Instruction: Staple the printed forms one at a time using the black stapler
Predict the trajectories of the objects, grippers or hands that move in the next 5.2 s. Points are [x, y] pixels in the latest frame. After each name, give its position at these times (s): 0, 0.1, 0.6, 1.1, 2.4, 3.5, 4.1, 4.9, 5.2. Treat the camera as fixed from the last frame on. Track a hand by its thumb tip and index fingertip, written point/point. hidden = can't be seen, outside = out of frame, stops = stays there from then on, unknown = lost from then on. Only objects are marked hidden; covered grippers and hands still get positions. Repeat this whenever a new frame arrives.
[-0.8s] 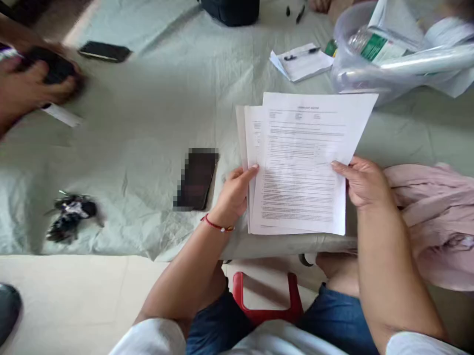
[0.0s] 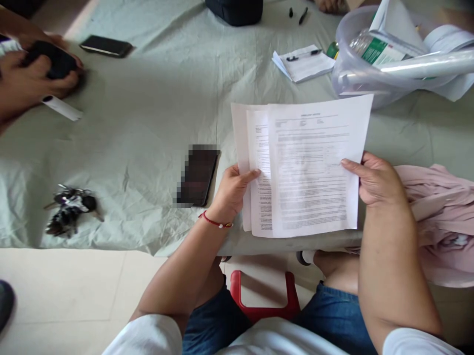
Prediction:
stack of printed forms: [302, 168] [298, 171] [297, 173] [305, 168] [303, 171] [303, 171] [318, 167] [301, 175] [308, 172]
left hand: [267, 169]/[261, 165] [268, 169]/[261, 166] [262, 161]/[258, 165] [262, 172]/[257, 167] [266, 163]/[259, 171] [266, 166]/[256, 176] [261, 168]/[251, 177] [265, 164]/[254, 178] [260, 162]/[254, 176]
right hand: [337, 161]/[341, 153] [332, 162]/[336, 155] [324, 164]/[336, 161] [332, 160]/[343, 157] [329, 160]/[339, 156] [330, 160]/[340, 159] [359, 154]/[366, 150] [330, 161]/[345, 153] [343, 157]/[360, 144]

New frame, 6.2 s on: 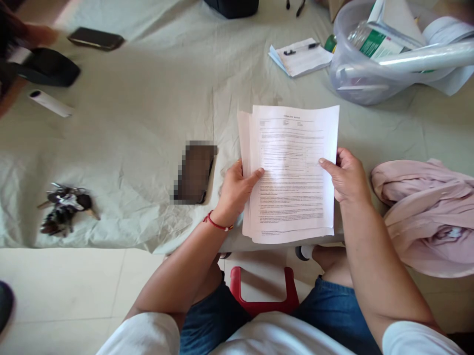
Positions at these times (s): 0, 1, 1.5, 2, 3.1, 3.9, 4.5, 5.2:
stack of printed forms: [290, 173] [332, 95] [315, 144] [308, 147] [259, 103] [297, 133] [279, 159] [300, 215]
left hand: [269, 164]/[262, 161] [256, 165]/[251, 163] [275, 202]/[269, 177] [267, 207]/[266, 176] [256, 175]/[251, 158] [271, 190]/[271, 173] [238, 157]/[238, 162] [266, 173]/[268, 175]
right hand: [316, 159]/[325, 152] [381, 161]/[381, 133] [329, 189]/[325, 147] [313, 197]/[310, 159] [311, 189]/[301, 177] [312, 185]/[304, 157] [319, 192]/[312, 187] [329, 172]/[324, 176]

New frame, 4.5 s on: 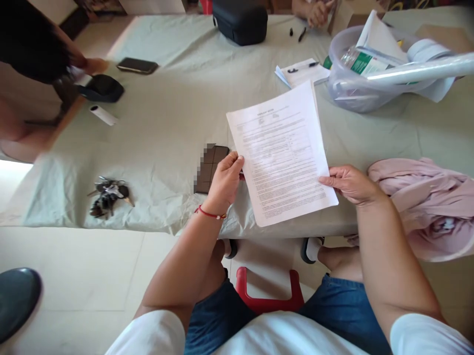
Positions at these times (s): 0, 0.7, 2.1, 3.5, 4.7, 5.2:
stack of printed forms: [283, 156] [302, 204] [307, 209] [301, 206] [298, 199] [300, 200]
left hand: [250, 153]/[249, 159] [272, 168]/[274, 171] [285, 167]/[287, 177] [277, 160]/[278, 170] [268, 156]/[269, 161] [281, 161]/[285, 171]
right hand: [318, 183]/[313, 181] [326, 166]/[323, 171] [296, 160]/[290, 168] [332, 159]/[333, 167] [320, 155]/[317, 157] [325, 153]/[322, 156]

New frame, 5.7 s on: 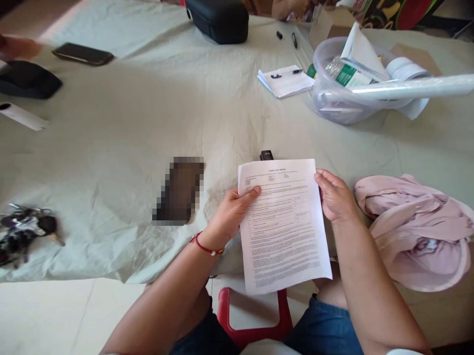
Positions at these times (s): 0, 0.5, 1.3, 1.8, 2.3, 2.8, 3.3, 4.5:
stack of printed forms: [284, 225] [283, 227] [290, 236] [298, 241] [299, 239] [288, 236] [290, 234] [310, 240]
left hand: [267, 186]/[269, 192] [265, 186]/[268, 190] [256, 181]/[260, 185] [272, 189]/[276, 192] [274, 190]/[277, 198] [261, 181]/[265, 194] [259, 179]/[263, 185] [272, 209]/[266, 213]
right hand: [310, 173]/[307, 173] [310, 172]/[304, 172] [316, 171]/[317, 164] [278, 186]/[267, 177] [281, 184]/[265, 183] [312, 178]/[311, 185] [325, 174]/[325, 172] [324, 188]/[330, 189]

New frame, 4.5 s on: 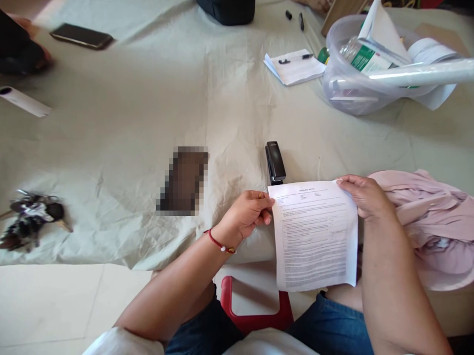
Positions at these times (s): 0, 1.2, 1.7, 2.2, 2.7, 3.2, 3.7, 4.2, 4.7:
stack of printed forms: [315, 235] [310, 231] [309, 233] [308, 237] [308, 239] [310, 240] [296, 244] [284, 240] [278, 216]
left hand: [277, 202]/[271, 206] [271, 191]/[268, 201] [270, 192]/[266, 203] [268, 194]/[269, 205] [267, 196]/[265, 207] [273, 192]/[268, 204] [266, 205]/[267, 213] [281, 222]/[275, 231] [259, 177]/[247, 181]
right hand: [331, 182]/[338, 184] [334, 173]/[335, 177] [330, 172]/[322, 156] [296, 190]/[272, 167] [290, 194]/[271, 170] [287, 194]/[270, 174] [313, 177]/[305, 164] [288, 190]/[275, 176] [349, 182]/[326, 185]

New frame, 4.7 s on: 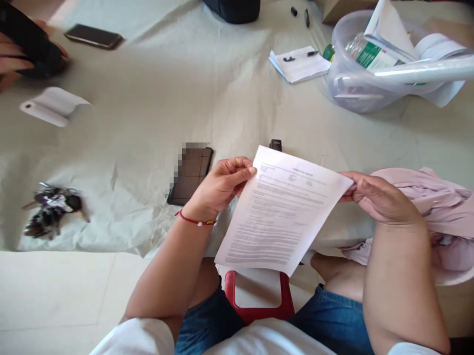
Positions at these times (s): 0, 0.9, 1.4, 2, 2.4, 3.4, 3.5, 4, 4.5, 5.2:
stack of printed forms: [281, 210] [298, 166] [308, 174] [295, 176] [295, 177] [300, 180] [301, 179] [303, 175] [310, 176] [295, 185]
left hand: [264, 172]/[252, 176] [278, 179]/[275, 174] [268, 168]/[267, 171] [263, 171]/[258, 163] [269, 174]/[268, 166] [261, 169]/[242, 148] [259, 171]/[248, 152] [267, 174]/[265, 182] [265, 173]/[257, 166] [256, 164]/[259, 173]
right hand: [352, 178]/[329, 181] [327, 167]/[331, 161] [346, 160]/[347, 158] [327, 169]/[331, 161] [322, 172]/[324, 164] [324, 170]/[337, 166] [326, 170]/[338, 164] [325, 168]/[336, 162] [348, 166]/[351, 159] [319, 173]/[325, 166]

